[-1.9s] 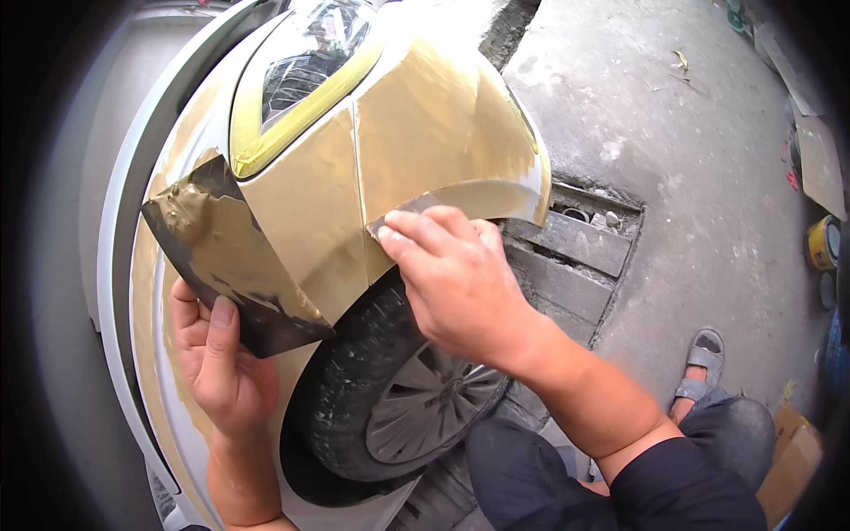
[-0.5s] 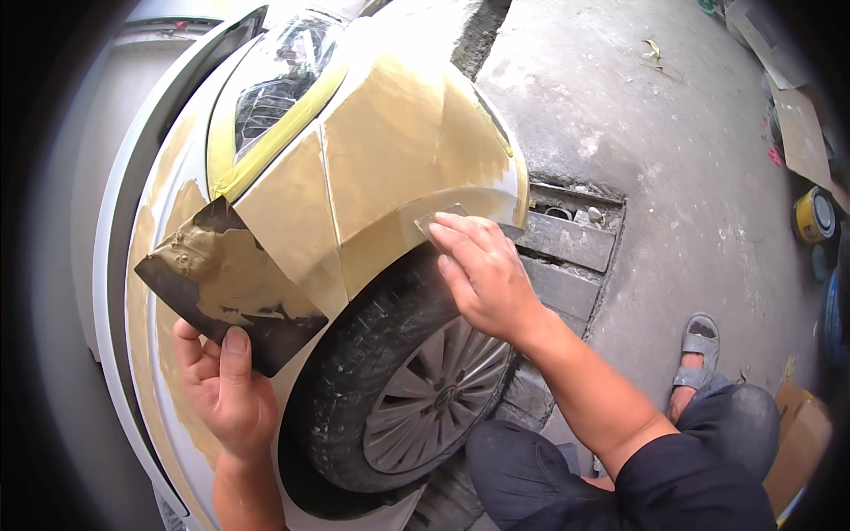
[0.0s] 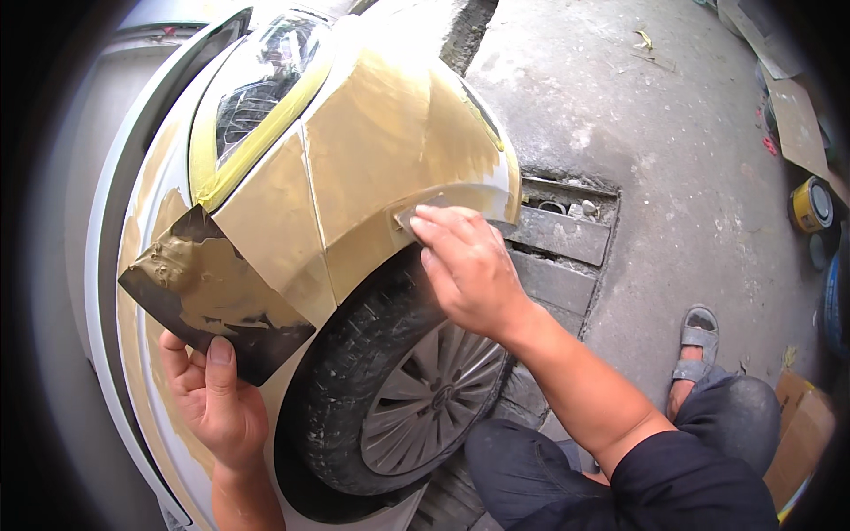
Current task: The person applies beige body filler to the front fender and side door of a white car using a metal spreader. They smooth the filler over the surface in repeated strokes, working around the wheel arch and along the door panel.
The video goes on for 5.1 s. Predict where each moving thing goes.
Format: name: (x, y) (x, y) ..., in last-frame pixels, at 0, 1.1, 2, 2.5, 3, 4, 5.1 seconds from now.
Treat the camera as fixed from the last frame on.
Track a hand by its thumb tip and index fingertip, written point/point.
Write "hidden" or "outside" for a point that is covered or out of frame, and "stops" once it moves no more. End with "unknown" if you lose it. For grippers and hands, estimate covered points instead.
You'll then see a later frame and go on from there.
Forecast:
small metal spreader: (422, 218) (440, 228) (434, 214) (438, 250) (416, 278) (447, 210) (465, 239)
right hand: (427, 258)/(414, 226) (447, 266)/(436, 238) (437, 250)/(428, 219) (446, 284)/(432, 259) (420, 315)/(404, 290) (448, 241)/(442, 212) (471, 267)/(465, 239)

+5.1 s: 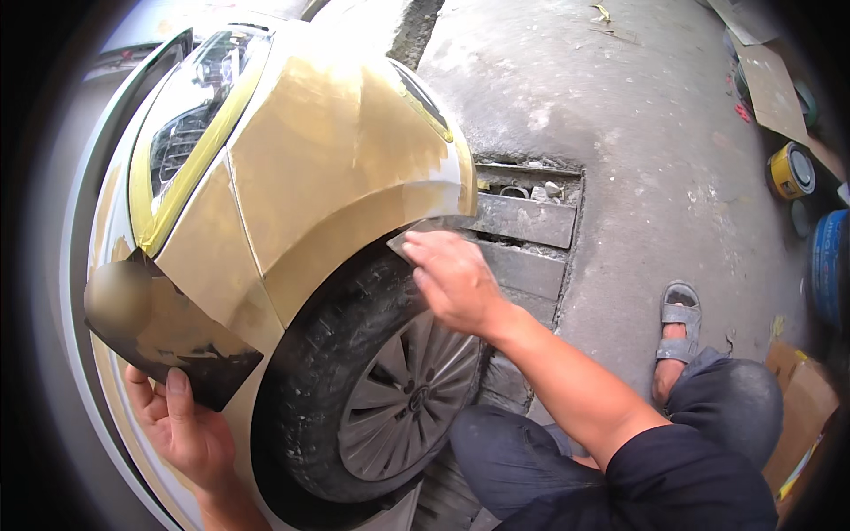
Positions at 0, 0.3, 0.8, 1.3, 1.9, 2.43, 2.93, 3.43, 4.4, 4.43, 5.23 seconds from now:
metal palette with beige filler: (166, 331) (166, 333) (166, 334) (167, 333) (165, 336) (163, 340) stops
small metal spreader: (414, 240) (417, 201) (417, 207) (419, 224) (435, 220) (450, 212) (440, 196) (434, 196) (447, 200) (446, 200) (453, 200)
left hand: (171, 379)/(147, 334) (168, 383)/(145, 341) (168, 383)/(144, 340) (168, 383)/(143, 341) (166, 384)/(144, 345) (162, 386)/(144, 345) (156, 383)/(141, 344) stops
right hand: (424, 269)/(414, 241) (419, 230)/(411, 203) (419, 234)/(412, 207) (424, 255)/(416, 231) (442, 244)/(434, 221) (449, 231)/(442, 210) (444, 224)/(437, 201) (442, 225)/(434, 202) (458, 226)/(452, 206) stops

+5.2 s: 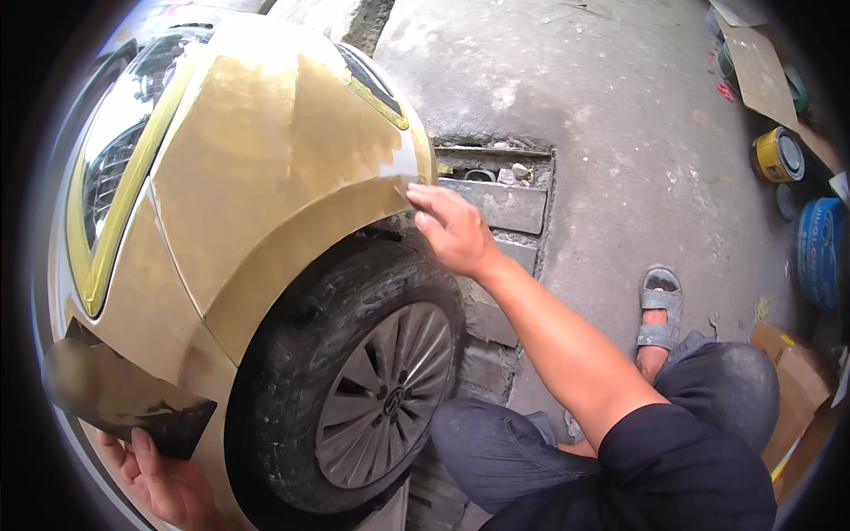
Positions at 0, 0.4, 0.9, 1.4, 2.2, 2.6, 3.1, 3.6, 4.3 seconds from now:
metal palette with beige filler: (126, 392) (128, 394) (133, 391) (132, 388) (133, 385) (131, 383) (275, 400) (241, 412) (324, 449)
small metal spreader: (410, 194) (405, 212) (373, 203) (376, 192) (386, 235) (397, 250) (292, 389) (518, 305) (393, 462)
left hand: (129, 435)/(110, 393) (131, 436)/(111, 395) (137, 441)/(113, 398) (138, 439)/(113, 396) (138, 435)/(112, 395) (147, 435)/(116, 391) (286, 431)/(255, 406) (277, 444)/(239, 420) (374, 483)/(321, 456)
right hand: (419, 223)/(410, 200) (413, 235)/(404, 213) (386, 235)/(376, 205) (383, 221)/(372, 193) (399, 254)/(385, 229) (405, 268)/(390, 247) (403, 452)/(342, 435) (541, 309)/(475, 196) (393, 451)/(333, 403)

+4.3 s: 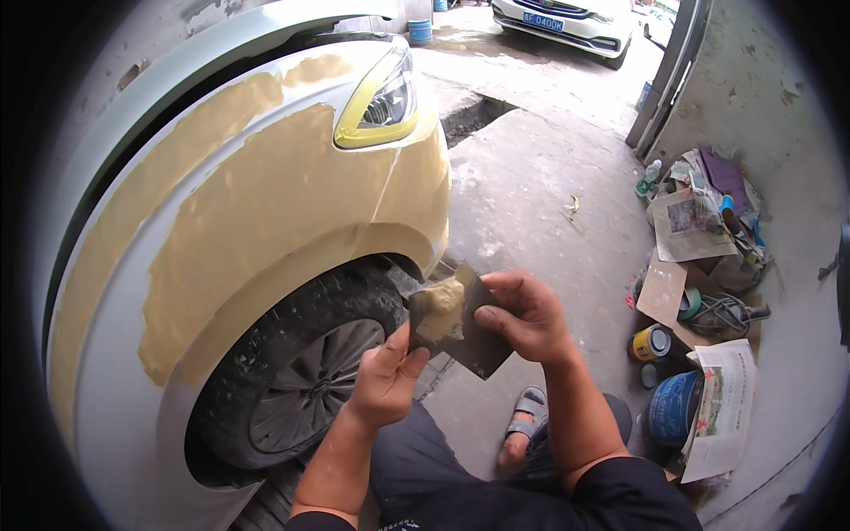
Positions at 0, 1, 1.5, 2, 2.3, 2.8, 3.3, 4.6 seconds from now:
metal palette with beige filler: (425, 313) (411, 328) (330, 322) (197, 421) (133, 479) (122, 461) stops
small metal spreader: (467, 323) (450, 286) (456, 285) (434, 355) (384, 367) (228, 364) (217, 367) (221, 371)
left hand: (422, 352)/(426, 313) (408, 347)/(404, 312) (338, 359)/(319, 332) (200, 453)/(176, 417) (138, 494)/(124, 475) (127, 478)/(114, 459) stops
right hand: (476, 314)/(476, 283) (472, 328)/(443, 311) (481, 316)/(462, 285) (457, 361)/(426, 348) (408, 385)/(378, 352) (266, 402)/(223, 385) (243, 402)/(205, 391) (245, 410)/(210, 392)

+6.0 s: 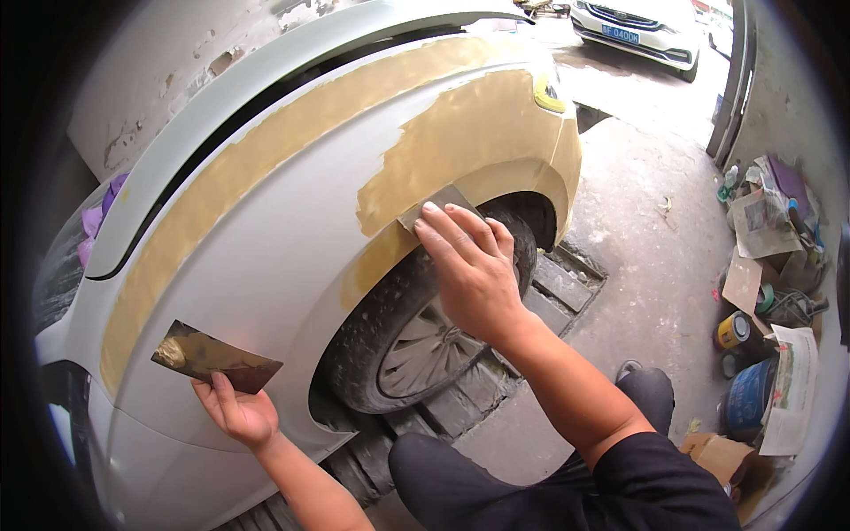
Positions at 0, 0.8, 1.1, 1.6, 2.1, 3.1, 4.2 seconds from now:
metal palette with beige filler: (215, 358) (213, 359) (214, 359) (227, 358) (300, 380) (288, 405) (289, 397)
small metal spreader: (437, 215) (448, 207) (457, 218) (441, 274) (452, 239) (392, 293) (400, 279)
left hand: (209, 375)/(202, 347) (208, 377)/(201, 350) (208, 376)/(201, 348) (225, 371)/(220, 346) (301, 403)/(292, 371) (287, 420)/(274, 391) (289, 413)/(274, 380)
right hand: (446, 261)/(423, 229) (454, 252)/(432, 219) (458, 264)/(435, 230) (447, 323)/(423, 292) (464, 292)/(436, 260) (400, 332)/(371, 306) (404, 319)/(377, 293)

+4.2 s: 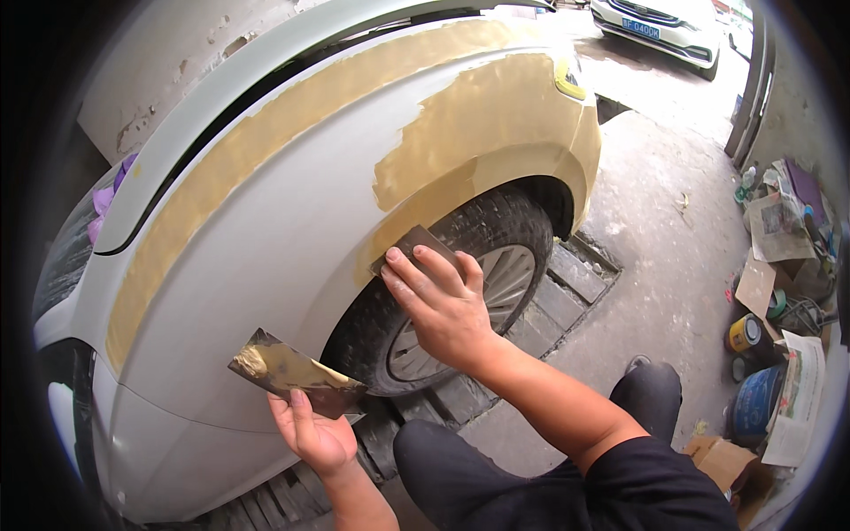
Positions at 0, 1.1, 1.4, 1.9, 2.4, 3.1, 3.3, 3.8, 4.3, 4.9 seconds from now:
metal palette with beige filler: (295, 376) (295, 370) (280, 360) (280, 359) (286, 354) (294, 350) (305, 351) (373, 318) (353, 326) (324, 352)
small metal spreader: (414, 258) (467, 214) (459, 212) (489, 169) (481, 173) (477, 231) (515, 204) (495, 271) (495, 259) (465, 232)
left hand: (294, 392)/(280, 358) (293, 386)/(282, 351) (276, 378)/(266, 343) (273, 374)/(264, 341) (279, 371)/(273, 339) (287, 368)/(281, 334) (304, 366)/(294, 330) (382, 352)/(357, 314) (362, 359)/(338, 323) (332, 378)/(305, 341)
right hand: (416, 300)/(390, 271) (470, 264)/(451, 229) (464, 256)/(441, 221) (495, 219)/(477, 177) (491, 221)/(471, 177) (483, 264)/(464, 231) (512, 253)/(503, 214) (505, 315)/(490, 284) (496, 302)/(481, 277) (468, 275)/(447, 245)

